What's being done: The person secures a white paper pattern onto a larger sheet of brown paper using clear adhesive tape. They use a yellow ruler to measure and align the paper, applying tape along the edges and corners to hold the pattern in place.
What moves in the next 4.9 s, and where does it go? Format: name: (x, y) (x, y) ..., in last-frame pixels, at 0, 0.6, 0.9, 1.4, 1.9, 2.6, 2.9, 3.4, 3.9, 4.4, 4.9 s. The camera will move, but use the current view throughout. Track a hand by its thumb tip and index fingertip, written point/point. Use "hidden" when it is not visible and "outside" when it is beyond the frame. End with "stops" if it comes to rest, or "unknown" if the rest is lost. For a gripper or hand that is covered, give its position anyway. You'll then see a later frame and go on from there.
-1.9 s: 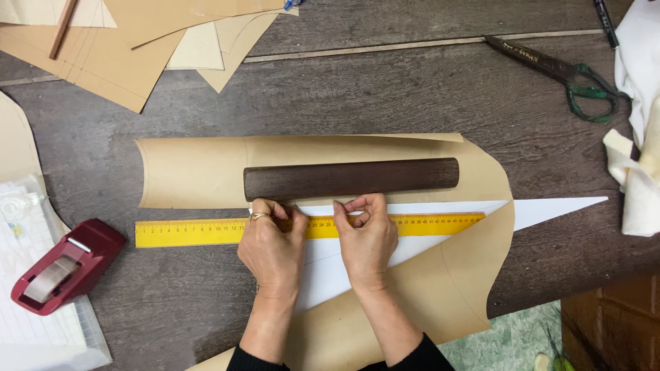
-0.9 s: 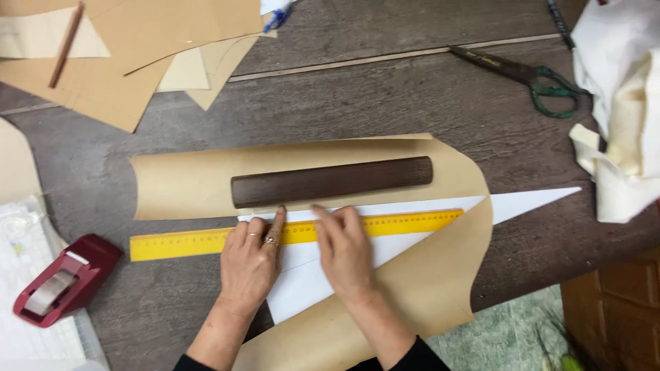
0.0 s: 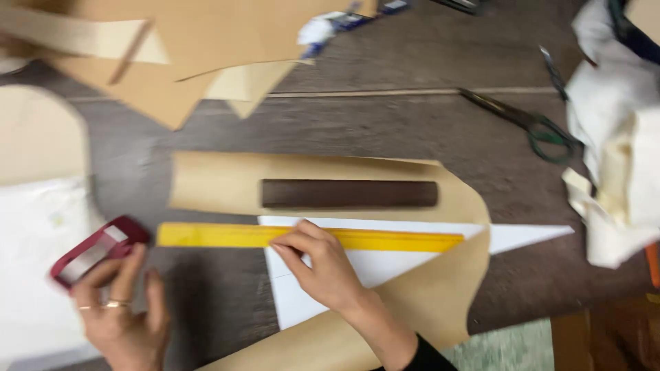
clear tape strip: hidden hidden (120, 234) (133, 187) (247, 255) (374, 266) (372, 260) (372, 245) (371, 227) (366, 221) (364, 221)
left hand: (145, 266)/(137, 248) (116, 278)/(65, 253) (116, 277)/(69, 251) (105, 274)/(63, 250) (228, 259)/(228, 255) (356, 268)/(352, 262) (355, 264)/(345, 252) (350, 248)/(347, 247) (351, 225)/(335, 228) (342, 226)/(337, 230) (341, 227)/(334, 227)
right hand: (276, 246)/(271, 246) (102, 250)/(108, 245) (123, 233)/(140, 217) (136, 180)/(149, 177) (258, 256)/(267, 260) (389, 269)/(395, 271) (392, 265)/(396, 264) (392, 249)/(397, 247) (390, 230)/(401, 223) (386, 225)/(400, 224) (382, 225)/(398, 225)

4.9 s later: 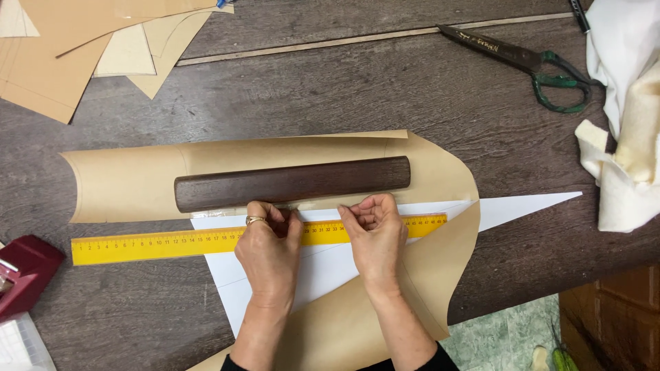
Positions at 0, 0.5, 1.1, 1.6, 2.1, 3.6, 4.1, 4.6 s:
red tape dispenser: (20, 277) (20, 277) (20, 277) (20, 277) (20, 277) (58, 263) (64, 259) (67, 256)
clear tape strip: hidden hidden hidden hidden hidden hidden outside (87, 260)
left hand: (290, 217)/(278, 220) (290, 217)/(280, 219) (292, 218)/(283, 219) (293, 216)/(300, 216) (274, 228)/(292, 212) (25, 303)/outside (20, 308)/outside (24, 307)/outside
right hand: (342, 210)/(360, 209) (341, 210)/(359, 209) (341, 211)/(355, 212) (342, 208)/(361, 209) (350, 206)/(365, 210) outside/(7, 264) outside/(15, 244) (39, 206)/(38, 202)

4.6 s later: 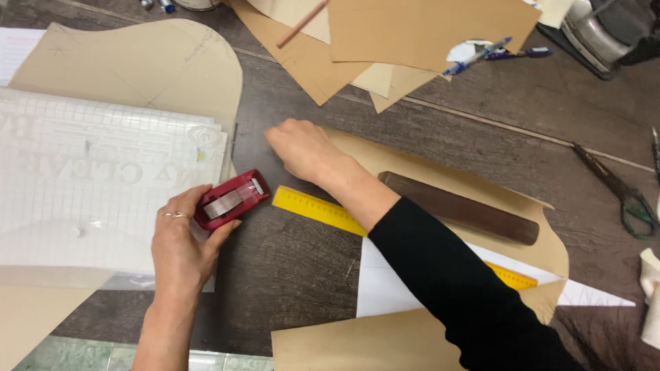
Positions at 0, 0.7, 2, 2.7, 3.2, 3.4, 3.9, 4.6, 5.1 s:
red tape dispenser: (232, 199) (216, 197) stops
clear tape strip: (321, 210) (406, 251) (496, 264) (477, 248) (481, 247) stops
left hand: (238, 226)/(207, 187) (400, 254)/(397, 252) (480, 262)/(481, 255) (470, 250)/(477, 249) (479, 268)/(494, 251) (477, 273)/(496, 252) (479, 271)/(498, 248) (477, 276)/(499, 256) (243, 230)/(201, 189)
right hand: (283, 157)/(285, 154) (418, 252)/(410, 248) (516, 272)/(517, 270) (480, 254)/(481, 253) (481, 252)/(483, 254) (484, 251)/(489, 254) (519, 254)/(529, 261) (557, 229)/(550, 231) (288, 183)/(280, 176)

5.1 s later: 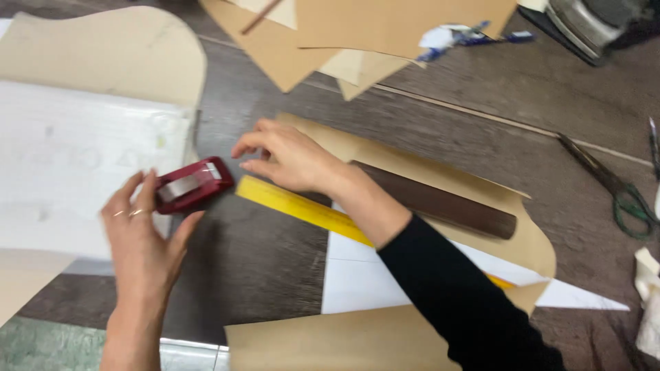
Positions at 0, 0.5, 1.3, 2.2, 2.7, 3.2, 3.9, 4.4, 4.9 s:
red tape dispenser: (192, 184) (198, 188) (179, 182) (289, 188) hidden hidden hidden hidden hidden
clear tape strip: hidden hidden (244, 162) (472, 295) (506, 305) (521, 300) (521, 305) (517, 299) (514, 297)
left hand: (199, 215)/(152, 170) (197, 210)/(168, 172) (203, 203)/(156, 161) (458, 291)/(454, 284) (494, 305)/(491, 302) (498, 295)/(497, 291) (496, 293)/(491, 284) (493, 287)/(484, 276) (491, 291)/(485, 286)
right hand: (243, 167)/(236, 160) (200, 183)/(209, 175) (248, 160)/(259, 164) (489, 302)/(491, 308) (520, 315)/(518, 284) (543, 312)/(548, 316) (547, 319)/(549, 322) (546, 316)/(547, 318) (534, 312)/(534, 307)

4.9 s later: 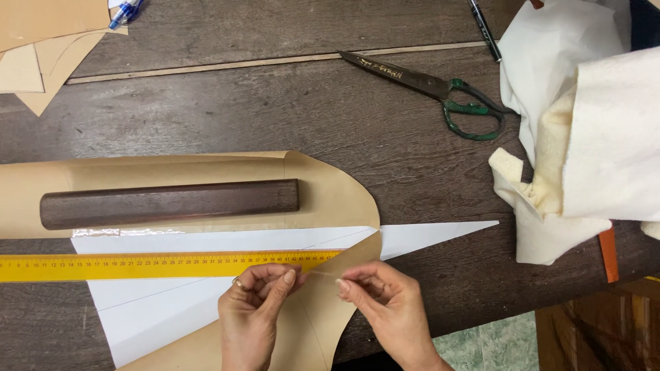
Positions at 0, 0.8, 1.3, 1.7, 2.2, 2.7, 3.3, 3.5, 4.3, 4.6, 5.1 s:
clear tape strip: (321, 274) (324, 227) (326, 225) (326, 225) (325, 226) (326, 225) (331, 226) (331, 226) (331, 226) (331, 226) hidden
left hand: (291, 278)/(288, 273) (299, 233)/(300, 234) (302, 229)/(288, 233) (305, 233)/(293, 234) (303, 233)/(294, 233) (287, 249)/(311, 223) (278, 255)/(280, 236) (282, 277)/(269, 260) (186, 283)/(183, 269) (193, 333)/(181, 309) (105, 261)/(95, 229)
right hand: (339, 287)/(342, 279) (345, 230)/(348, 231) (346, 225)/(355, 210) (347, 225)/(354, 213) (346, 224)/(356, 215) (344, 223)/(364, 216) (397, 209)/(399, 212) (393, 217)/(394, 223) (389, 221)/(388, 226) (382, 253)/(383, 238) (325, 238)/(323, 222)

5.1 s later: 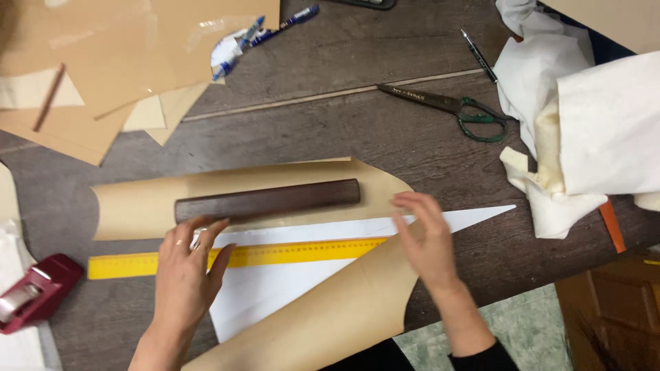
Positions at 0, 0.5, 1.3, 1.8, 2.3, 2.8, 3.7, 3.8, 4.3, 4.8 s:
dark wooden block: (268, 202) (269, 203) (270, 204) (267, 204) (264, 198) (261, 148) (273, 146) stops
yellow ruler: (241, 256) (241, 256) (241, 256) (241, 256) (241, 256) (241, 256) (241, 256) (241, 256) (250, 228) (245, 228)
brown paper sleeve pattern: (304, 217) (304, 217) (308, 218) (306, 218) (304, 213) (299, 171) (307, 170) (307, 170) (307, 170) (300, 172)
white paper triangle: (284, 275) (284, 274) (284, 276) (282, 276) (280, 271) (286, 241) (295, 240) stops
left hand: (230, 245)/(225, 220) (258, 229)/(263, 186) (258, 224)/(262, 190) (259, 230)/(262, 190) (254, 225)/(256, 185) (256, 174)/(254, 137) (235, 248)/(221, 234) (224, 302)/(213, 291) (241, 256)/(230, 232) (232, 236)/(226, 226)
right hand: (395, 214)/(392, 203) (438, 224)/(439, 210) (425, 212)/(426, 214) (439, 219)/(440, 218) (429, 208)/(428, 207) (424, 166)/(424, 163) (447, 105)/(446, 88) (444, 108)/(441, 96) (429, 159)/(420, 154) (415, 168)/(418, 161)

